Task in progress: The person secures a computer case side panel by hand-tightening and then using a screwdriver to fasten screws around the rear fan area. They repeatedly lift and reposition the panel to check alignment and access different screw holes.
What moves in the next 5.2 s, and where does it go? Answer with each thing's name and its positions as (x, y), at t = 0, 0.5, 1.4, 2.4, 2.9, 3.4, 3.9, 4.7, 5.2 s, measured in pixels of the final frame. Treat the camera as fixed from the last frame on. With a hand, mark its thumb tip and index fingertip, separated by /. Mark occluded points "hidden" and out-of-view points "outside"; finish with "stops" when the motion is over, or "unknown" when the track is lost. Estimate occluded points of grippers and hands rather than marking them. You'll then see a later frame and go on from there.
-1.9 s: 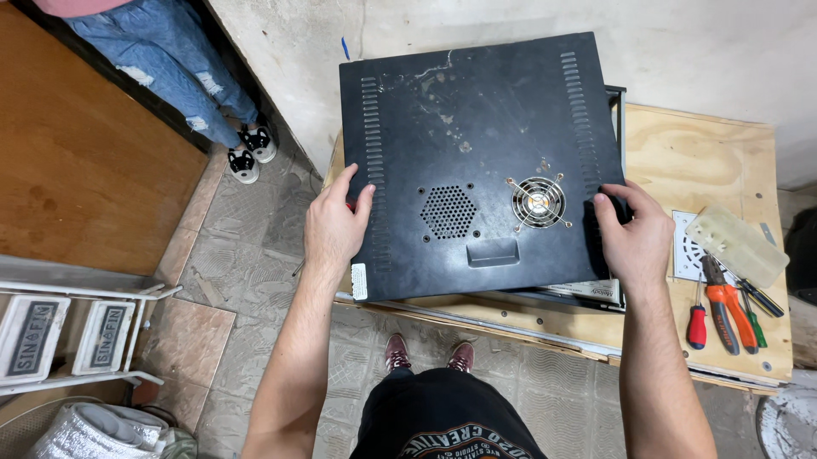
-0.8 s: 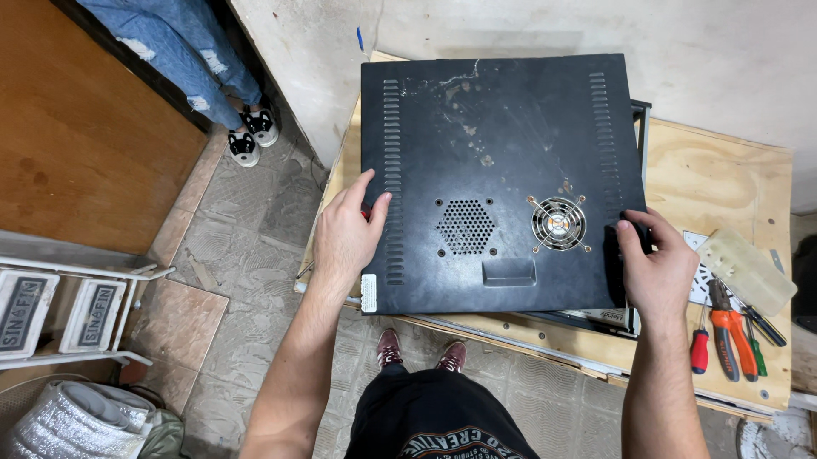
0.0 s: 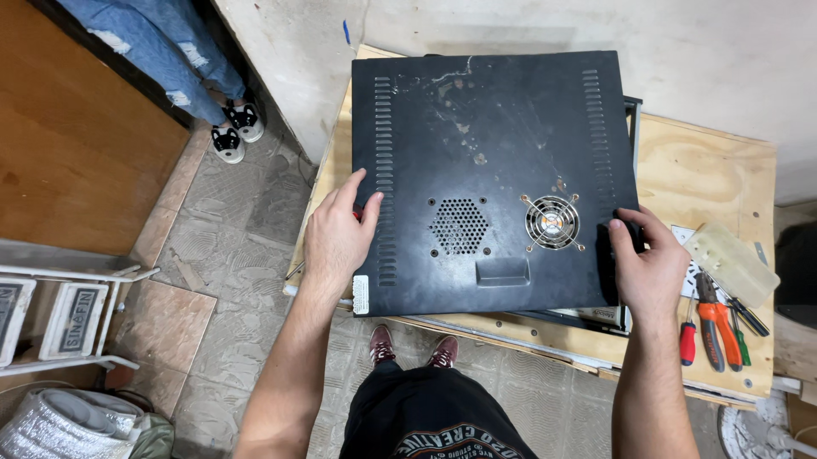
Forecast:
black computer case side panel: (489, 180) (491, 175) (490, 179) (490, 187) (487, 189) (486, 190) (489, 191) (489, 189) (504, 169)
long red-handled screwdriver: (357, 213) (357, 210) (358, 207) (292, 261) (287, 263) (285, 262) (289, 260) hidden hidden
left hand: (377, 197)/(363, 171) (376, 192)/(364, 171) (379, 187)/(366, 164) (382, 189)/(368, 167) (382, 191)/(367, 169) (383, 189)/(368, 170) (385, 186)/(370, 165) (388, 185)/(368, 156) (389, 154)/(368, 132)
right hand: (617, 224)/(621, 212) (625, 222)/(633, 205) (619, 223)/(625, 209) (606, 229)/(615, 215) (598, 228)/(611, 213) (603, 230)/(614, 218) (603, 231)/(615, 219) (594, 229)/(613, 217) (633, 197)/(647, 187)

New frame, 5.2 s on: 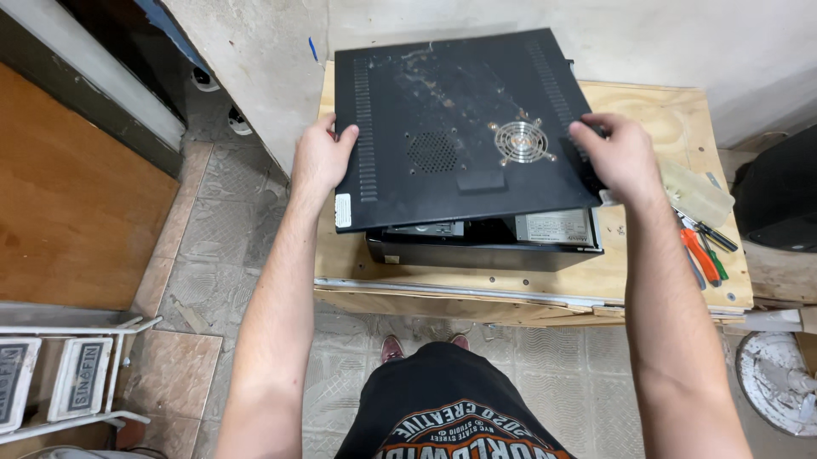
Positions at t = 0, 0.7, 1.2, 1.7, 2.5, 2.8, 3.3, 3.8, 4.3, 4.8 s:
black computer case side panel: (460, 125) (463, 117) (458, 140) (454, 145) stops
left hand: (360, 128)/(339, 116) (356, 120)/(331, 114) (360, 154)/(333, 138) (358, 152)/(332, 136) (359, 152)/(333, 139) (356, 150)/(330, 138) (357, 153)/(332, 139) (354, 153)/(330, 140) (359, 156)/(333, 140) (360, 155)/(336, 137)
right hand: (571, 126)/(583, 120) (576, 100)/(582, 98) (577, 150)/(578, 141) (570, 157)/(569, 149) (573, 157)/(571, 149) (570, 158)/(568, 150) (570, 163)/(568, 155) (568, 159)/(566, 151) (557, 163)/(559, 155) (567, 165)/(565, 157)

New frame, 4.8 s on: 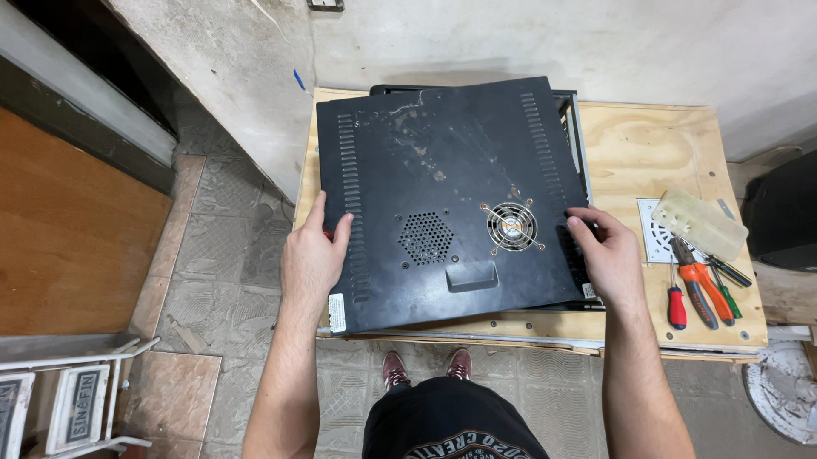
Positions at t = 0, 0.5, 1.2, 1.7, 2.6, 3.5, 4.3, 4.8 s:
black computer case side panel: (448, 201) (448, 203) (446, 205) (448, 205) (451, 206) (455, 164) (464, 200) (458, 205)
long red-handled screwdriver: (328, 235) (330, 236) (330, 231) (332, 233) (272, 314) hidden (270, 311) (270, 308)
left hand: (350, 217)/(323, 196) (350, 219)/(323, 196) (351, 216)/(323, 193) (351, 217)/(327, 196) (354, 216)/(330, 196) (334, 174)/(314, 160) (356, 215)/(328, 190) (355, 217)/(328, 193)
right hand: (573, 220)/(571, 209) (571, 222)/(572, 211) (569, 226)/(569, 215) (570, 227)/(571, 214) (568, 235)/(572, 221) (616, 157)/(600, 147) (610, 228)/(606, 212) (595, 232)/(593, 218)

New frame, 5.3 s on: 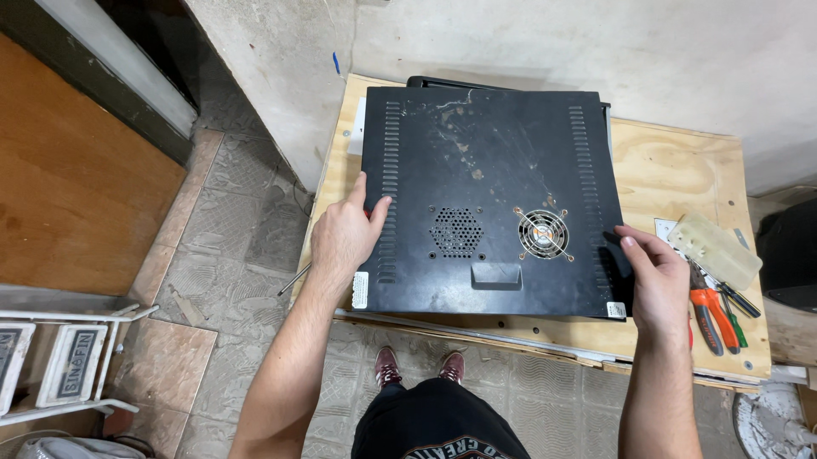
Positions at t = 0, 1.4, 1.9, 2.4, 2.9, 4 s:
black computer case side panel: (488, 199) (489, 198) (496, 198) (506, 156) (492, 184) (505, 166)
long red-handled screwdriver: (294, 280) (296, 279) (297, 280) (294, 281) (291, 282) (351, 179)
left hand: (386, 200)/(360, 174) (388, 198)/(363, 175) (392, 199)/(366, 173) (385, 136)/(360, 164) (381, 191)/(357, 166) (382, 156)/(385, 147)
right hand: (624, 239)/(619, 229) (636, 240)/(629, 229) (647, 245)/(639, 233) (693, 155)/(665, 149) (643, 225)/(636, 212) (684, 189)/(660, 185)

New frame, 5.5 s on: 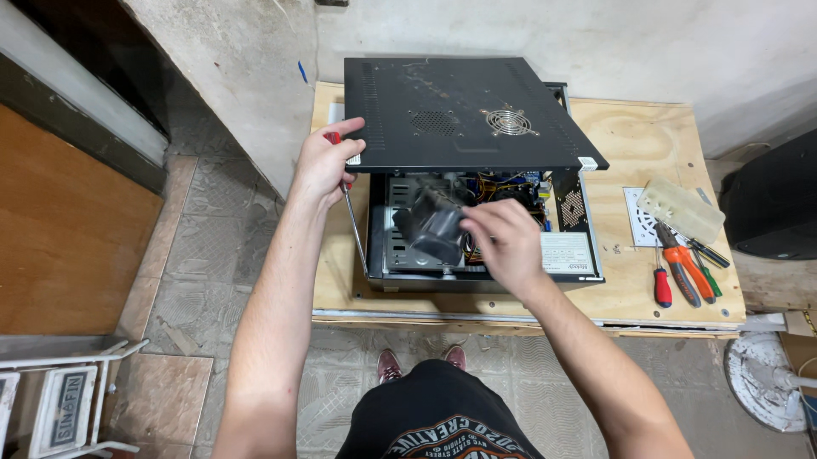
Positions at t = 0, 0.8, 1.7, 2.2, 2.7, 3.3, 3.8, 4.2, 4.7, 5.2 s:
black computer case side panel: (456, 111) (454, 115) (453, 114) (451, 115) (453, 114) (458, 132) (465, 175) (464, 184) stops
long red-handled screwdriver: (345, 189) (344, 192) (344, 203) (341, 205) (344, 209) (324, 238) (330, 285) stops
left hand: (362, 144)/(358, 123) (363, 149)/(359, 129) (359, 155)/(338, 140) (355, 158)/(336, 144) (359, 161)/(341, 144) (352, 216)/(327, 174) (359, 274)/(334, 224) (360, 281)/(332, 233) (357, 281)/(331, 233) (352, 279)/(328, 236)
right hand: (464, 219)/(463, 211) (437, 240)/(433, 236) (640, 153)/(601, 161) (459, 241)/(443, 228) (546, 199)/(544, 191) (601, 196)/(590, 173) (594, 224)/(589, 213) (584, 226)/(585, 217) stops

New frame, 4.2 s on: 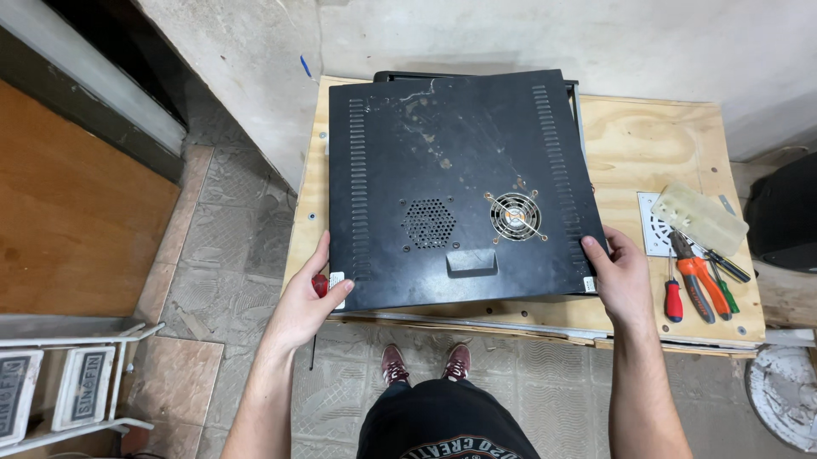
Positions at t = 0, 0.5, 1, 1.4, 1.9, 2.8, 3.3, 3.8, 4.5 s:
right hand: (586, 236)/(588, 225) (584, 239)/(586, 228) (585, 239)/(587, 227) (591, 234)/(591, 222) (588, 234)/(588, 223) (581, 232)/(589, 221) (566, 233)/(584, 206) (569, 233)/(587, 206) (574, 232)/(633, 196)

